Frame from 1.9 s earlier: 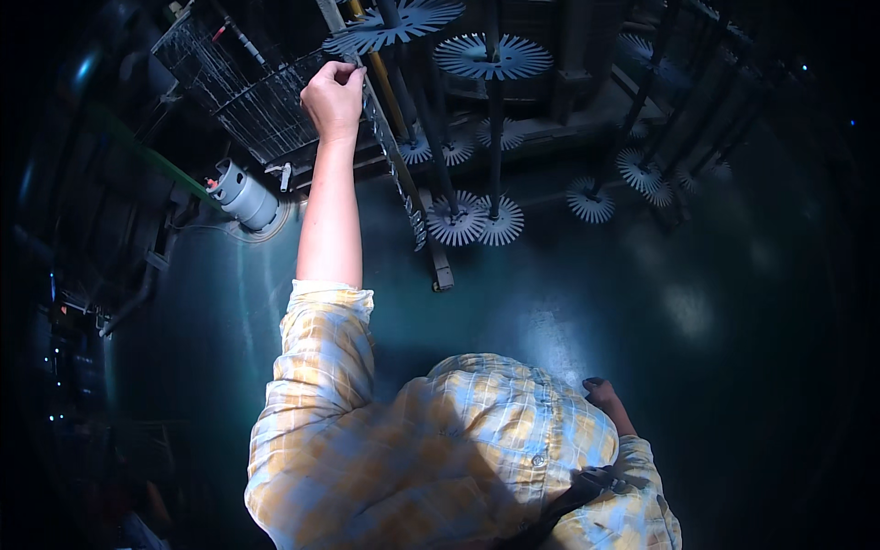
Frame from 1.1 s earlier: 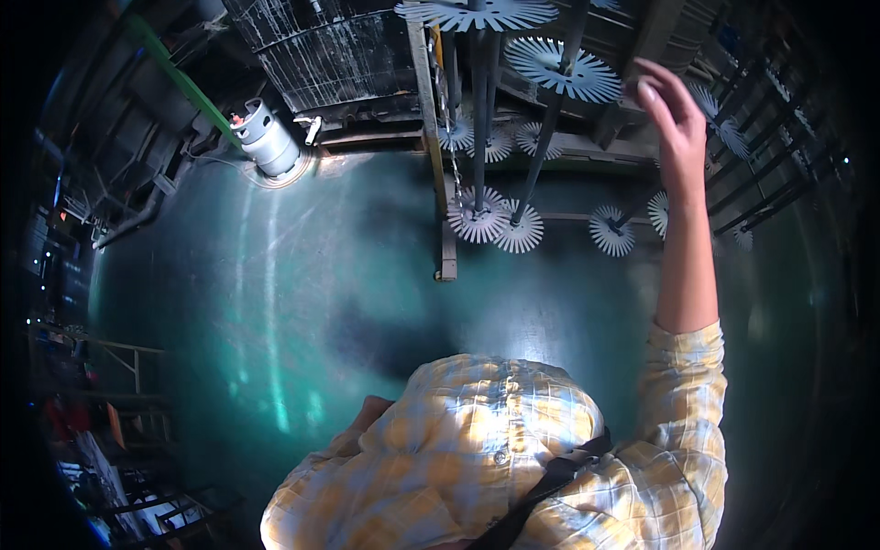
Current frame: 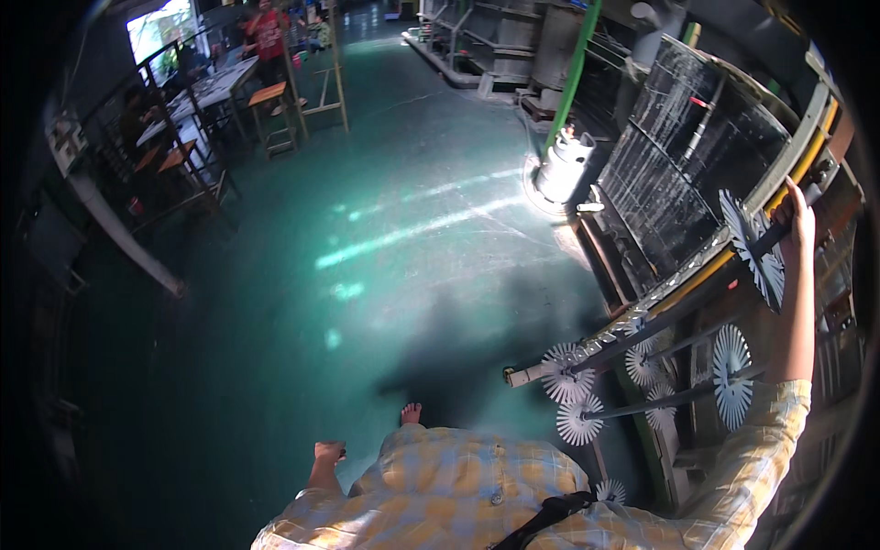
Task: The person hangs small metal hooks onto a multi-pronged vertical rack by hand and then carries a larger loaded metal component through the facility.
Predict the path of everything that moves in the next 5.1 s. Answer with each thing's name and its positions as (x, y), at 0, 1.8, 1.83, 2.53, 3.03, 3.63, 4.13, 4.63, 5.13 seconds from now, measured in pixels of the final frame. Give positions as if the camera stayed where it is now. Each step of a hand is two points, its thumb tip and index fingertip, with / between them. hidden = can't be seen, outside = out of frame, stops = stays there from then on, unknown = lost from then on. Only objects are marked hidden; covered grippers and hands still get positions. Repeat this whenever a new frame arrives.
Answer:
metal rack with two pronged discs and copper hook: (753, 252) (165, 229) (161, 231) (115, 249) (93, 236) (82, 216) (83, 222) (84, 225) (84, 234)
wire string of metal buckles: (649, 302) (168, 298) (165, 300) (120, 297) (92, 291) (107, 277) (106, 268) (101, 270) (93, 272)
left hand: (347, 443)/(345, 445) (259, 497)/(262, 497) (258, 496)/(261, 496) (133, 430)/(136, 431) (122, 371)/(123, 374) (115, 328)/(112, 321) (112, 313)/(109, 307) (100, 299)/(98, 294) (83, 287)/(80, 279)
right hand: (789, 182)/(791, 194) (113, 206)/(120, 211) (110, 209)/(116, 213) (76, 232)/(79, 234) (56, 224)/(57, 226) (48, 209)/(48, 215) (49, 214)/(50, 219) (52, 215)/(53, 221) (53, 222)/(54, 227)

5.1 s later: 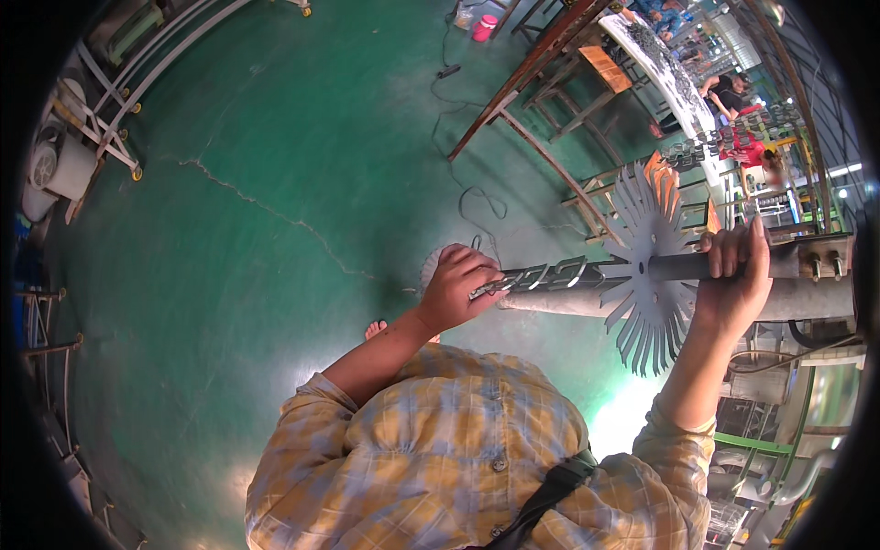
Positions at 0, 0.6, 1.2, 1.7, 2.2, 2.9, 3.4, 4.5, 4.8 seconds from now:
metal rack with two pronged discs and copper hook: (649, 268) (630, 247) (669, 196) (683, 190) (686, 207) (675, 207) (680, 194) stops
wire string of metal buckles: (533, 278) (533, 243) (615, 170) (645, 151) (657, 170) (644, 167) (648, 148) (663, 156) (663, 160)
wire string of metal buckles: hidden hidden (707, 142) (707, 142) (707, 142) (719, 137) (710, 109) (598, 196) (584, 206)
left hand: (498, 302)/(502, 267) (501, 266)/(504, 231) (525, 166)/(522, 164) (629, 150)/(635, 145) (763, 109)/(765, 108) (797, 124)/(798, 123) (776, 86)/(778, 86) (655, 164)/(660, 160) (648, 173)/(654, 169)
right hand: (761, 222)/(748, 259) (710, 214)/(703, 237) (711, 190)/(704, 206) (719, 206)/(710, 214) (715, 225)/(707, 230) (708, 230)/(699, 233) (708, 215)/(702, 217) stops

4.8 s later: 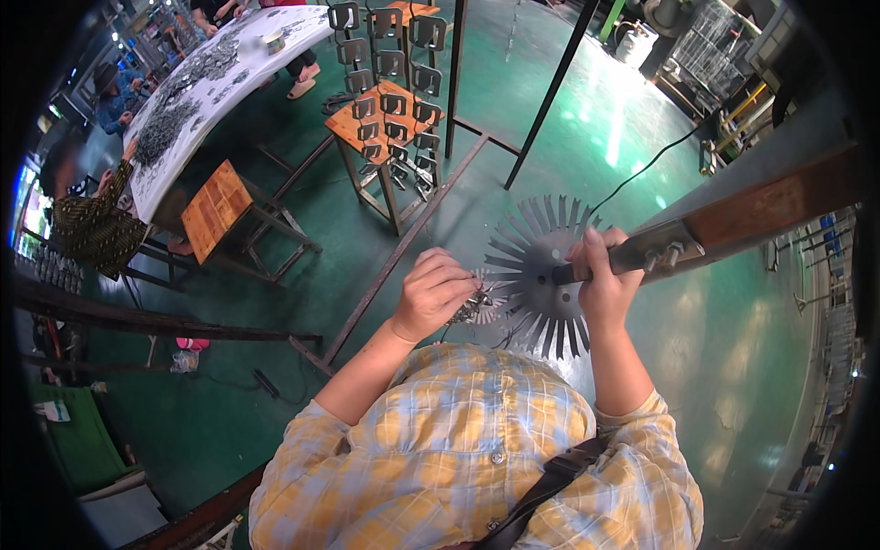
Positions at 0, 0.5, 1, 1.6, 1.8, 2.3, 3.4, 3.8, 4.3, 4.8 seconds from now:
wire string of metal buckles: (363, 104) (363, 104) (363, 104) (307, 47) (332, 83) (424, 247) (472, 298) (470, 289) hidden hidden
wire string of metal buckles: (393, 104) (393, 104) (393, 104) (393, 104) (393, 104) (393, 104) (393, 104) (393, 104) (393, 104) (366, 48)

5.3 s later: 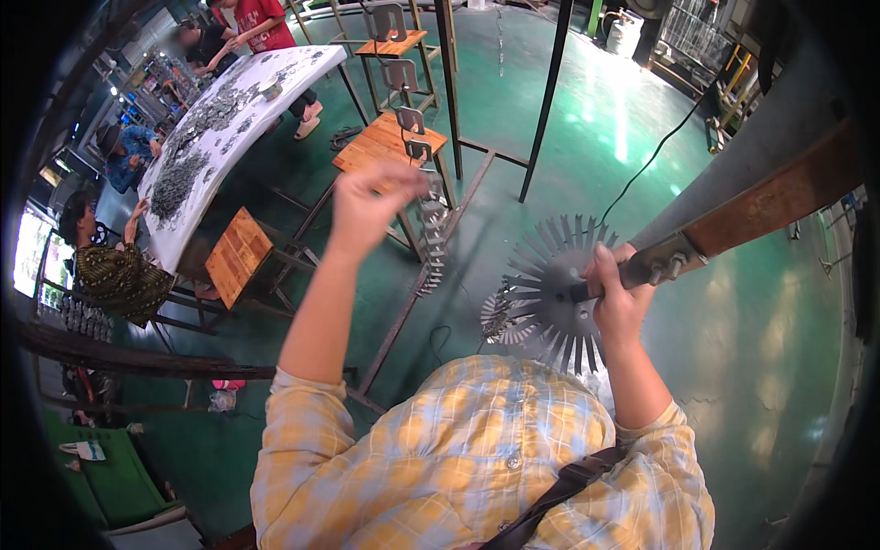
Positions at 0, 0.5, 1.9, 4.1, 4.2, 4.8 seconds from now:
metal rack with two pronged discs and copper hook: (573, 293) (569, 294) (575, 299) (586, 411) (590, 414) (566, 520)
wire string of metal buckles: (435, 236) (495, 308) hidden hidden hidden hidden
wire string of metal buckles: (410, 121) (410, 121) (401, 77) hidden hidden hidden
left hand: (418, 188)/(418, 178) (487, 279)/(490, 274) unknown
right hand: (600, 249)/(604, 274) (590, 252)/(597, 279) (591, 255)/(598, 282) (585, 370)/(586, 368) (585, 375)/(587, 372) (598, 500)/(604, 497)

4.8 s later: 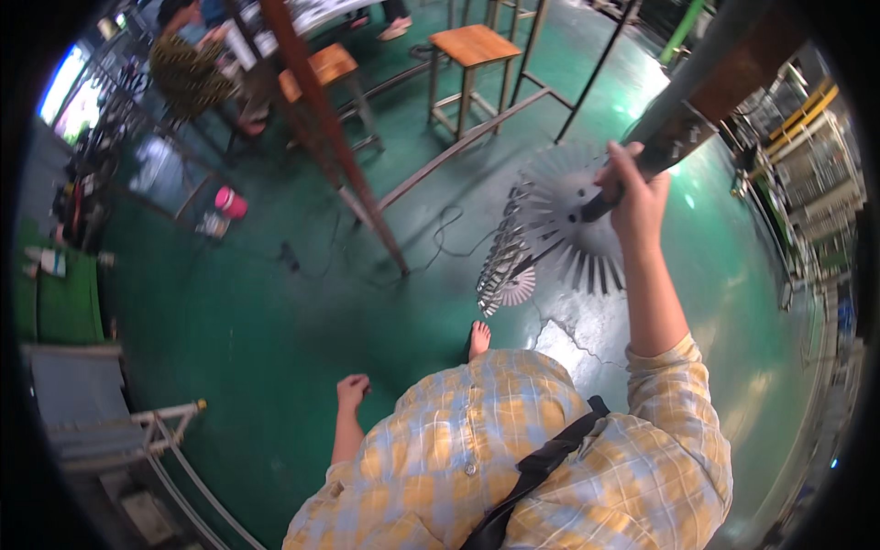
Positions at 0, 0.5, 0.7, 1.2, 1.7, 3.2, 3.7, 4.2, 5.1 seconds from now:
metal rack with two pronged discs and copper hook: (580, 217) (437, 315) (350, 336) (192, 321) (121, 303) (95, 220) (105, 201) (113, 186) (111, 180)
left hand: (365, 383)/(365, 382) (341, 487)/(341, 484) (356, 499)/(359, 496) (321, 465)/(325, 463) (269, 380)/(266, 379) (154, 331)/(155, 328) (90, 236)/(91, 234) (85, 173)/(85, 162) (99, 166)/(100, 162)
right hand: (614, 146)/(618, 166) (448, 233)/(467, 251) (327, 257)/(349, 267) (159, 272)/(175, 277) (100, 273)/(109, 273) (91, 200)/(93, 204) (104, 186)/(105, 189) (114, 175)/(114, 177) (125, 174)/(131, 169)

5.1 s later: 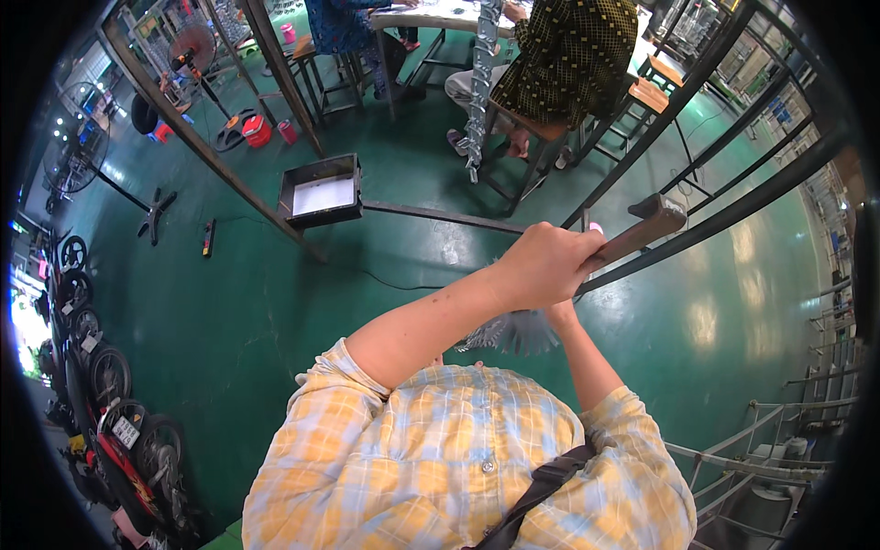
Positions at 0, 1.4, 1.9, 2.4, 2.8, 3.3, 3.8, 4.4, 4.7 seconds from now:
metal rack with two pronged discs and copper hook: (529, 313) (504, 235) (513, 234) (516, 235) (517, 234) (517, 238) (516, 242) (519, 251) (521, 251)
left hand: (595, 268)/(594, 253) (476, 158)/(489, 126) (477, 122)/(476, 103) (484, 167)/(466, 142) (493, 134)/(472, 108) (498, 60)/(470, 34) outside outside outside
right hand: (532, 279)/(534, 260) (686, 215)/(688, 218) (691, 223)/(694, 229) (695, 230)/(699, 235) (696, 232)/(700, 236) (695, 227)/(697, 233) (690, 234)/(692, 243) (682, 248)/(686, 255) (678, 247)/(683, 256)

